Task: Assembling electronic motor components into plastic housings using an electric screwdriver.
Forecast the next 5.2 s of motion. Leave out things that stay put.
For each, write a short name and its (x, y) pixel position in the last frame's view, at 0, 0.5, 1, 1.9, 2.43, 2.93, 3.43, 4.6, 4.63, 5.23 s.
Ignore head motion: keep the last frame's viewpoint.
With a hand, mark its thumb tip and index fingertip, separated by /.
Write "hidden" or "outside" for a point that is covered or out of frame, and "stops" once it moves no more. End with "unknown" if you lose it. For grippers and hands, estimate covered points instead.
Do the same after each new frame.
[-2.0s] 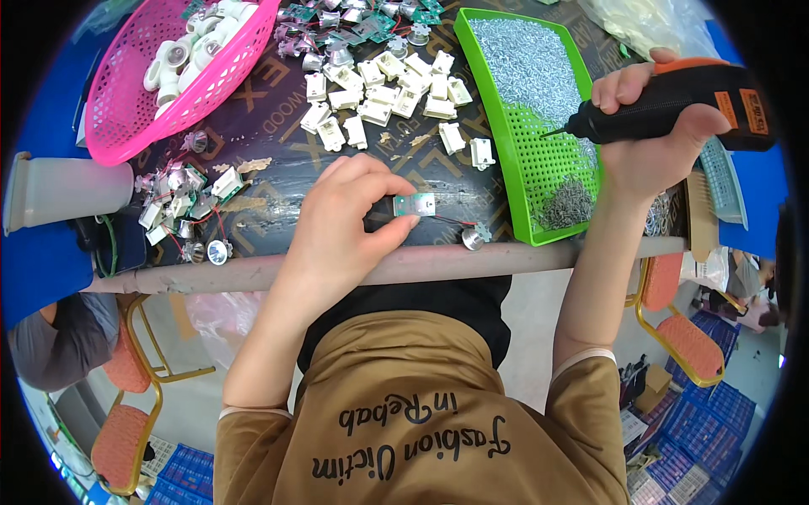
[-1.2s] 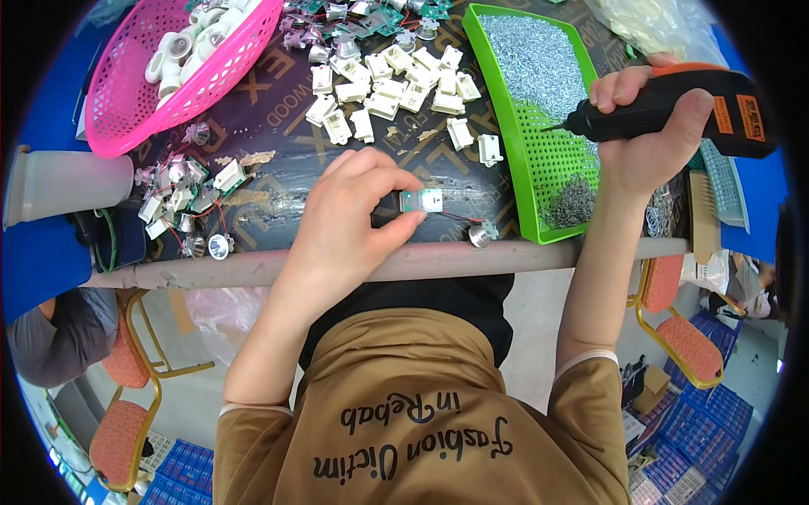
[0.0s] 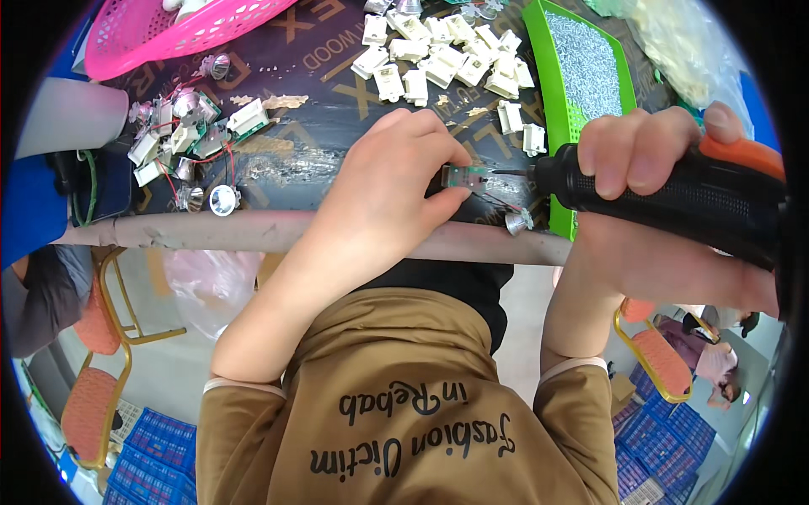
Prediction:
black and orange electric screwdriver: (676, 192) (660, 173) (654, 173) (691, 197) (716, 172) (710, 172) (710, 171) (708, 337) (705, 334) (664, 267)
left hand: (453, 190)/(454, 163) (456, 190)/(457, 161) (458, 191)/(459, 162) (462, 191)/(457, 167) (451, 196)/(441, 168) (451, 198)/(440, 168) (451, 197)/(441, 169) (536, 257)/(575, 230) (527, 252)/(569, 212) (453, 193)/(472, 163)

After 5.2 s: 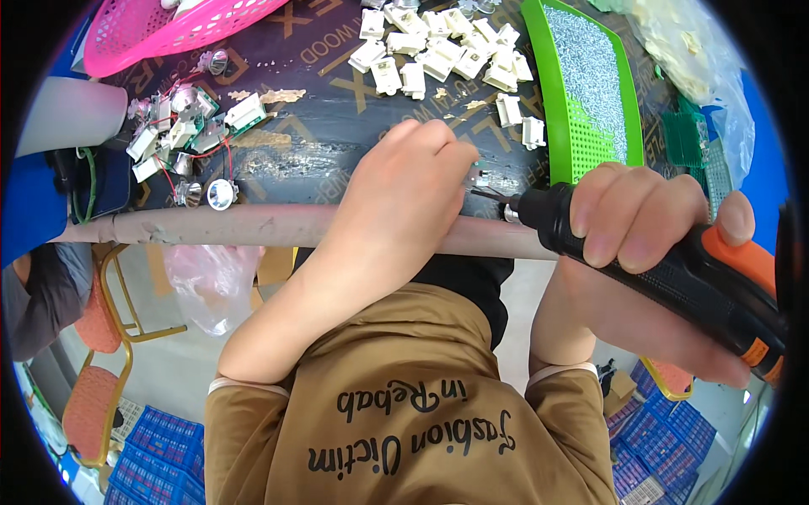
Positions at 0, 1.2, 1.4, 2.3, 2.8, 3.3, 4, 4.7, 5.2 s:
black and orange electric screwdriver: (664, 259) (647, 230) (644, 230) (721, 186) (707, 204) stops
white housing with green circuit board and wired reflector: (478, 177) (487, 173) (487, 171) (464, 159) (141, 126) hidden hidden hidden hidden
green circuit board with wired silver reflector: hidden hidden hidden hidden hidden outside (487, 114) (420, 170) (471, 210)
small white plastic housing: (508, 110) (508, 110) (508, 110) (508, 110) (508, 110) (508, 110) (508, 110) (508, 110) (456, 141)
left hand: (451, 188)/(470, 157) (458, 187)/(462, 178) (460, 189)/(462, 179) (440, 180)/(452, 136) (151, 133)/(127, 109) (237, 128)/(218, 78) (506, 151)/(505, 69) (418, 199)/(443, 117) (491, 111)/(517, 99)
right hand: (700, 451)/(746, 209) (692, 454)/(673, 97) (699, 456)/(662, 103) (742, 193)/(731, 159) (665, 192)/(687, 214) (498, 6)/outside (596, 124)/(564, 100) (479, 211)/(482, 183) (470, 231)/(479, 208)

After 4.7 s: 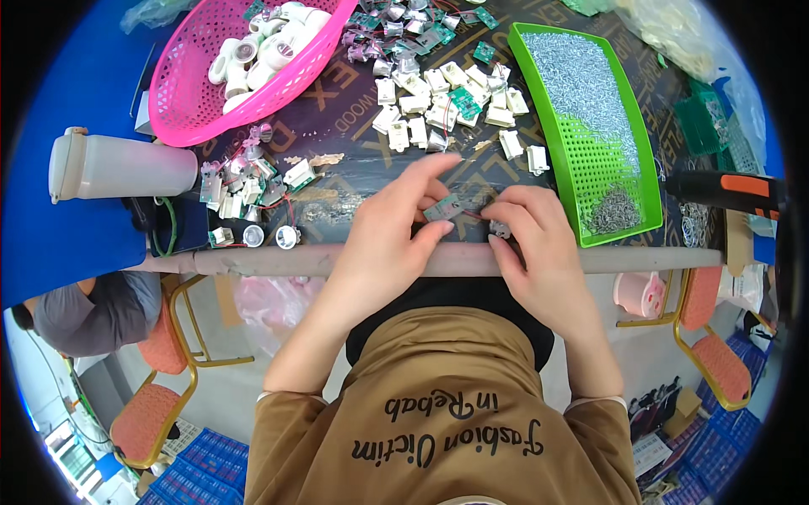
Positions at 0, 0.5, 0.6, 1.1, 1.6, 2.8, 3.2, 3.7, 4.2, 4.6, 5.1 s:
green circuit board with wired silver reflector: (444, 208) (489, 237) (505, 236) (551, 231) (521, 234) (471, 215) (470, 215) stops
small white plastic housing: (511, 144) (469, 180) (461, 188) (418, 226) (456, 221) (470, 219) (469, 219) (467, 217) stops
left hand: (447, 233)/(455, 162) (494, 148)/(514, 132) (506, 157)/(508, 145) (399, 217)/(447, 186) (444, 217)/(453, 207) (454, 229)/(454, 200) stops
right hand: (500, 238)/(496, 213) (492, 256)/(494, 235) (506, 251)/(503, 226) (550, 246)/(542, 210) (524, 249)/(517, 217) (486, 229)/(479, 204) stops

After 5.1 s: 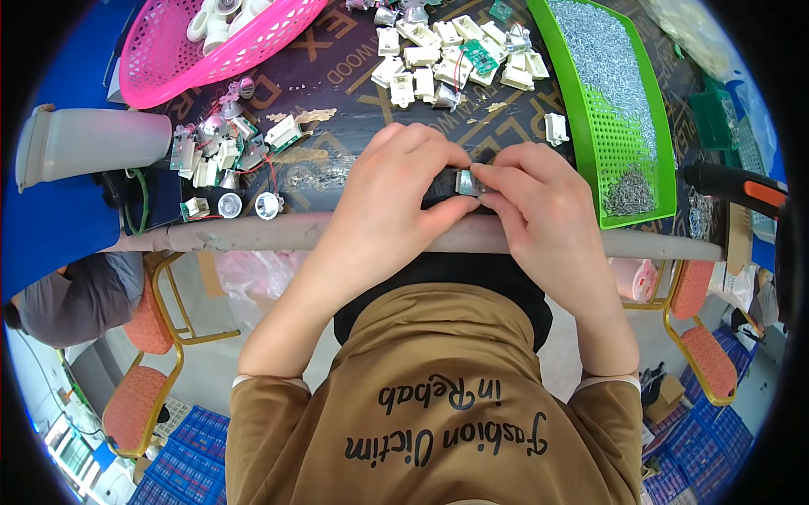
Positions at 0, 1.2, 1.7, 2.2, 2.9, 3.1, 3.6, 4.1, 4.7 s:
black and orange electric screwdriver: (738, 187) (743, 181) (756, 193) (725, 103) (722, 105) (722, 108) (737, 179) (693, 184) (682, 178)
green circuit board with wired silver reflector: (470, 183) (484, 185) (481, 185) (483, 186) stops
small white plastic housing: (466, 184) (484, 188) stops
left hand: (459, 201)/(457, 162) (472, 201)/(471, 175) (469, 201)/(468, 175) (470, 202)/(470, 176) (467, 201)/(466, 174) (468, 201)/(466, 174) (474, 202)/(472, 173) stops
right hand: (495, 195)/(484, 175) (729, 194)/(743, 155) unknown

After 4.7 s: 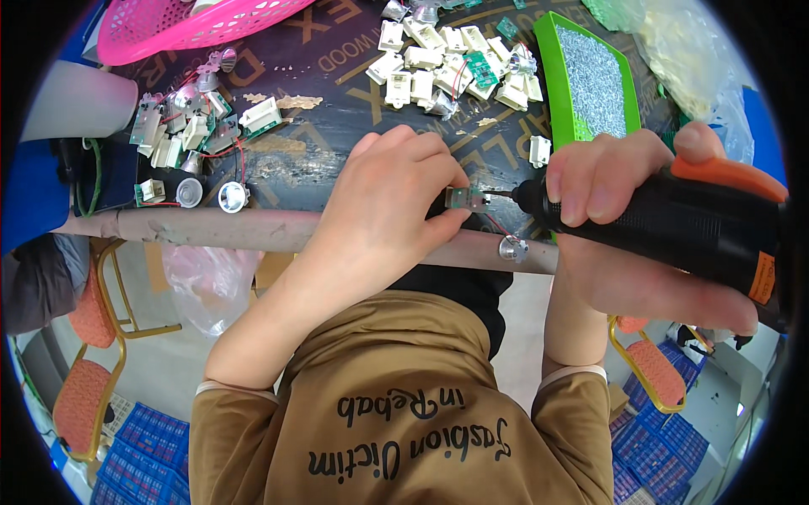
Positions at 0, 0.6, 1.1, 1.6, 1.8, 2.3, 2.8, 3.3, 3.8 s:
black and orange electric screwdriver: (667, 217) (666, 214) (664, 211) (660, 210) (653, 206) (697, 217) (710, 176) (715, 192) (720, 209)
right hand: (719, 381)/(697, 127) (720, 378)/(701, 122) (716, 380)/(698, 111) (713, 376)/(686, 135) (715, 366)/(674, 134) (761, 340)/(761, 174) (746, 247)/(713, 136) unknown

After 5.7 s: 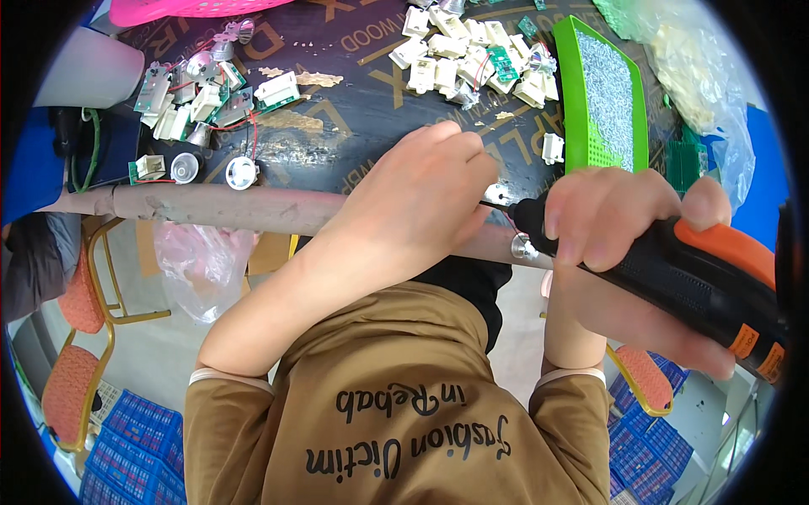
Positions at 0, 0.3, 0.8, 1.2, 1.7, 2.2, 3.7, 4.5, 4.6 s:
black and orange electric screwdriver: (664, 265) (663, 282) (709, 287) (726, 239) (733, 223) stops
green circuit board with wired silver reflector: (496, 194) (498, 202) (493, 190) (527, 129) (177, 108) (182, 94) hidden hidden hidden
small white plastic housing: hidden hidden hidden (516, 162) (174, 117) (174, 108) hidden hidden hidden
green circuit board with wired silver reflector: (502, 63) (502, 63) (502, 63) (502, 63) (502, 63) (502, 63) (571, 245) (559, 263) (559, 263)
small white plastic housing: (552, 148) (552, 148) (552, 148) (552, 148) (552, 148) (546, 155) (543, 188) stops
left hand: (475, 210)/(484, 184) (473, 207)/(467, 202) (478, 201)/(483, 175) (473, 115)/(516, 157) (189, 102)/(173, 85) (177, 111)/(179, 55) (521, 312)/(531, 286) (527, 280)/(572, 261) (527, 280)/(571, 259)
right hand: (708, 418)/(723, 185) (720, 391)/(686, 153) (720, 413)/(762, 246) (742, 270)/(730, 209) (698, 267)/(706, 272) (546, 165)/(554, 137) (594, 212)/(587, 186) (536, 287)/(566, 238) (533, 284)/(563, 240)

